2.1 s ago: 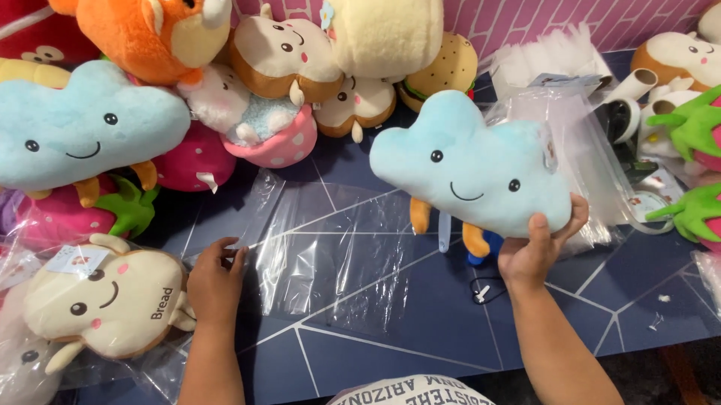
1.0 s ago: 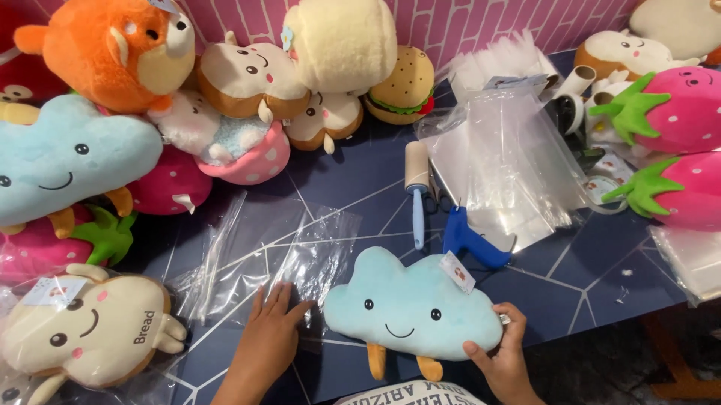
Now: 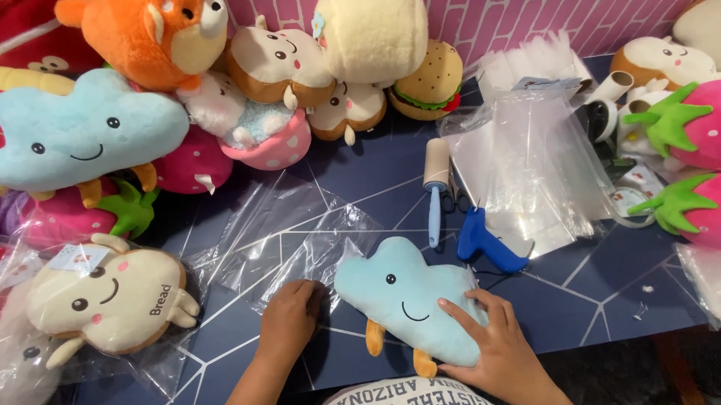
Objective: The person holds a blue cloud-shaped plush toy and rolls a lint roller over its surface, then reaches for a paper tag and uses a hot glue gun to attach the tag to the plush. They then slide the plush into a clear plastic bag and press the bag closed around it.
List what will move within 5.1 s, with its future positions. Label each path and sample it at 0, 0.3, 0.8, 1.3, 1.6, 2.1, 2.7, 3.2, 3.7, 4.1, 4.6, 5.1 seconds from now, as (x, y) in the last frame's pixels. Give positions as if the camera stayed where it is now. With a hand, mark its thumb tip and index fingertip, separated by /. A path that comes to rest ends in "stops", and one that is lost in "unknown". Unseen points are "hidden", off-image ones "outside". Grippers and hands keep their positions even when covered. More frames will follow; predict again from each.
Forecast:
blue cloud plush toy: (410, 299) (410, 300) (392, 298) (368, 292) (370, 292) (355, 291) (336, 294) (333, 296) (330, 295) (331, 291) (333, 270) (331, 261)
clear plastic bag: (297, 250) (296, 245) (300, 256) (305, 255) (306, 251) (309, 254) (298, 250) (298, 260) (294, 265) (298, 267) (311, 262) (307, 254)
left hand: (315, 296)/(318, 290) (314, 286)/(317, 284) (338, 294)/(340, 297) (359, 316)/(352, 266) (355, 322)/(360, 277) (325, 339)/(284, 301) (280, 324)/(267, 316) (288, 342)/(273, 312) (300, 345)/(309, 343) (331, 362)/(321, 344) (340, 344)/(327, 337) (352, 360)/(351, 345)
right hand: (439, 370)/(440, 303) (444, 350)/(439, 319) (414, 346)/(408, 331) (436, 335)/(428, 276) (426, 326)/(385, 236) (416, 324)/(377, 249) (398, 343)/(368, 258) (393, 334)/(365, 271) (403, 352)/(369, 278) (383, 348)/(383, 281) (388, 343)/(406, 261) (380, 323)/(389, 275)

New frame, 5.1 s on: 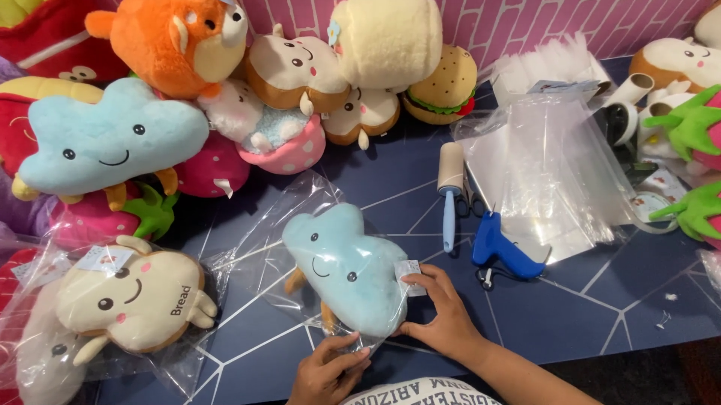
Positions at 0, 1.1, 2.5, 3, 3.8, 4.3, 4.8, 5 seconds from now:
blue cloud plush toy: (345, 267) (346, 265) (350, 265) (348, 264) (325, 258) (303, 251) stops
left hand: (365, 365)/(365, 351) (394, 311)/(392, 264) (377, 305)/(360, 254) (378, 304)/(359, 252) (370, 299)/(356, 249) (367, 300)/(359, 254) (339, 272)/(333, 237) (339, 274)/(333, 238)
right hand: (394, 329)/(403, 281) (401, 277)/(413, 235) (416, 261)/(415, 256) (405, 280)/(408, 275) (386, 315)/(382, 263) (370, 296)/(375, 263) (362, 279)/(363, 259) (367, 276)/(364, 251)

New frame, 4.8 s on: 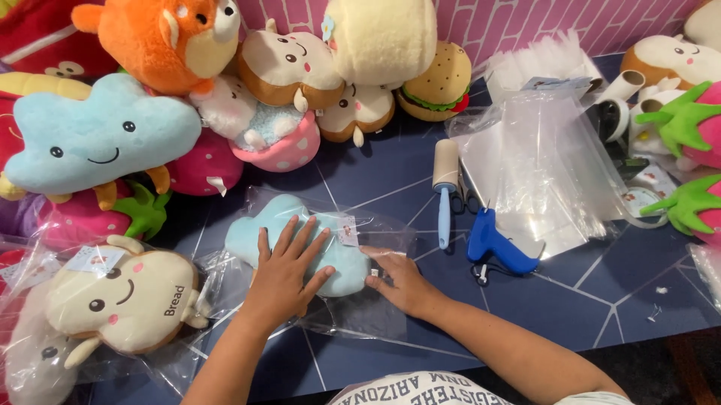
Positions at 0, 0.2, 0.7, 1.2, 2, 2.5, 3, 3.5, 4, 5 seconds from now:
blue cloud plush toy: (295, 246) (295, 246) (296, 254) (311, 249) (321, 246) (312, 146) (320, 239) (326, 251) stops
clear plastic bag: (315, 259) (316, 259) (311, 260) (320, 258) (333, 232) (314, 144) (329, 255) (333, 259) stops
left hand: (336, 268)/(330, 233) (336, 270)/(330, 234) (334, 253)/(321, 214) (375, 197)/(356, 206) (320, 146)/(311, 151) (226, 150)/(209, 152) (297, 347)/(312, 333) (294, 371)/(304, 363) (289, 375)/(306, 364) (311, 376)/(306, 364)
right hand: (359, 275)/(360, 256) (364, 272)/(361, 247) (424, 261)/(405, 255) (419, 296)/(416, 281) (435, 219)/(453, 216) (420, 127)/(436, 122) (421, 308)/(408, 305) (421, 325)/(411, 324) (431, 326)/(422, 325) (430, 316)/(421, 315)

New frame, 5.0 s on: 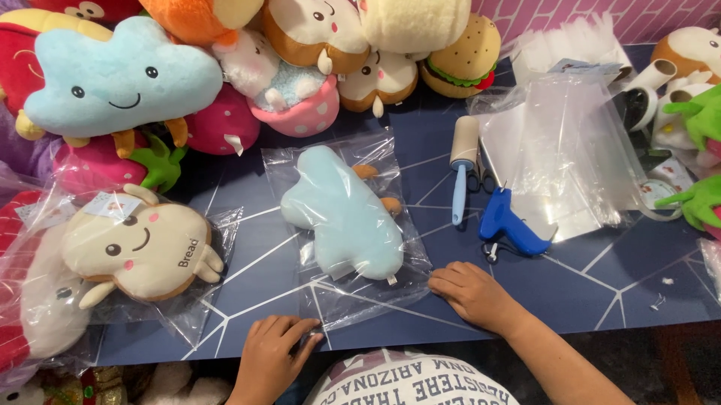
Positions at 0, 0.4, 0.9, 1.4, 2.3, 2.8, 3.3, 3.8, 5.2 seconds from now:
left hand: (319, 336)/(314, 324) (311, 330)/(312, 324) (310, 321)/(294, 326) (309, 324)/(300, 321) (307, 323)/(314, 322) (309, 320)/(302, 325) (306, 312)/(296, 318) (304, 313)/(299, 316) (359, 306)/(361, 290)
right hand: (439, 288)/(430, 287) (432, 285)/(430, 285) (426, 286)/(436, 287) (427, 285)/(450, 276) (432, 293)/(421, 287) (427, 286)/(425, 281) (425, 276)/(430, 277) (414, 280)/(430, 279) (398, 294)/(382, 283)

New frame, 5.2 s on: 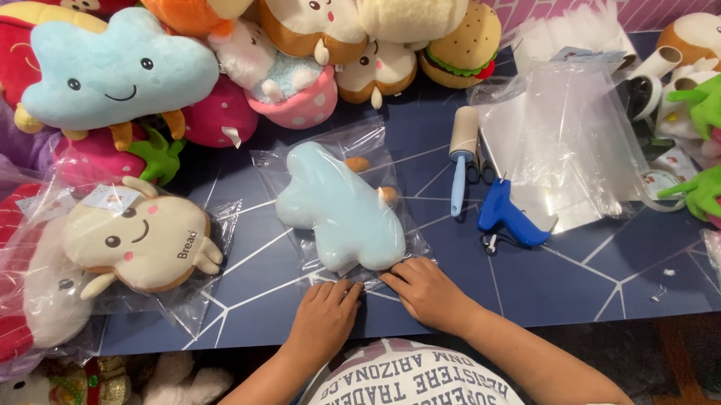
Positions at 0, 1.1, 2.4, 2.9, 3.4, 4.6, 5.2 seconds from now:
blue cloud plush toy: (339, 208) (339, 208) (339, 208) (339, 208) (339, 208) (332, 222) (326, 226)
clear plastic bag: (341, 211) (339, 212) (329, 214) (333, 217) (335, 217) (338, 229) (331, 235)
left hand: (357, 299)/(359, 284) (352, 290)/(356, 284) (263, 258)/(264, 253) (326, 266)/(329, 270) (240, 303)/(225, 313) (342, 276)/(371, 277) (337, 284)/(364, 286)
right hand: (397, 288)/(380, 277) (395, 277)/(381, 281) (368, 253)/(364, 257) (367, 260)/(366, 264) (369, 257)/(369, 262) (429, 278)/(424, 260) (672, 134)/(661, 147)

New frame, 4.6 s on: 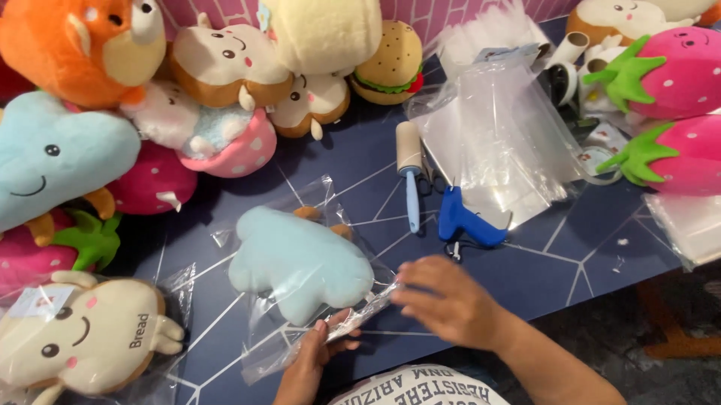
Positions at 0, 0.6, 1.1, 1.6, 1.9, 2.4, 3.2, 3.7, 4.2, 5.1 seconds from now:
left hand: (318, 322)/(349, 314) (315, 331)/(345, 324) (319, 336)/(350, 329) (319, 333)/(349, 328) (319, 336)/(350, 330) (320, 336)/(353, 329) (324, 328)/(357, 318) (326, 328)/(343, 345) (322, 329)/(353, 339) (328, 326)/(355, 328)
right hand: (404, 308)/(393, 295) (598, 109)/(592, 122) (582, 107)/(577, 117) (604, 126)/(606, 126) (584, 129)/(592, 143) (588, 126)/(594, 140) (368, 339)/(391, 308) (358, 325)/(361, 333) (352, 316)/(356, 326) (363, 326)/(361, 327)

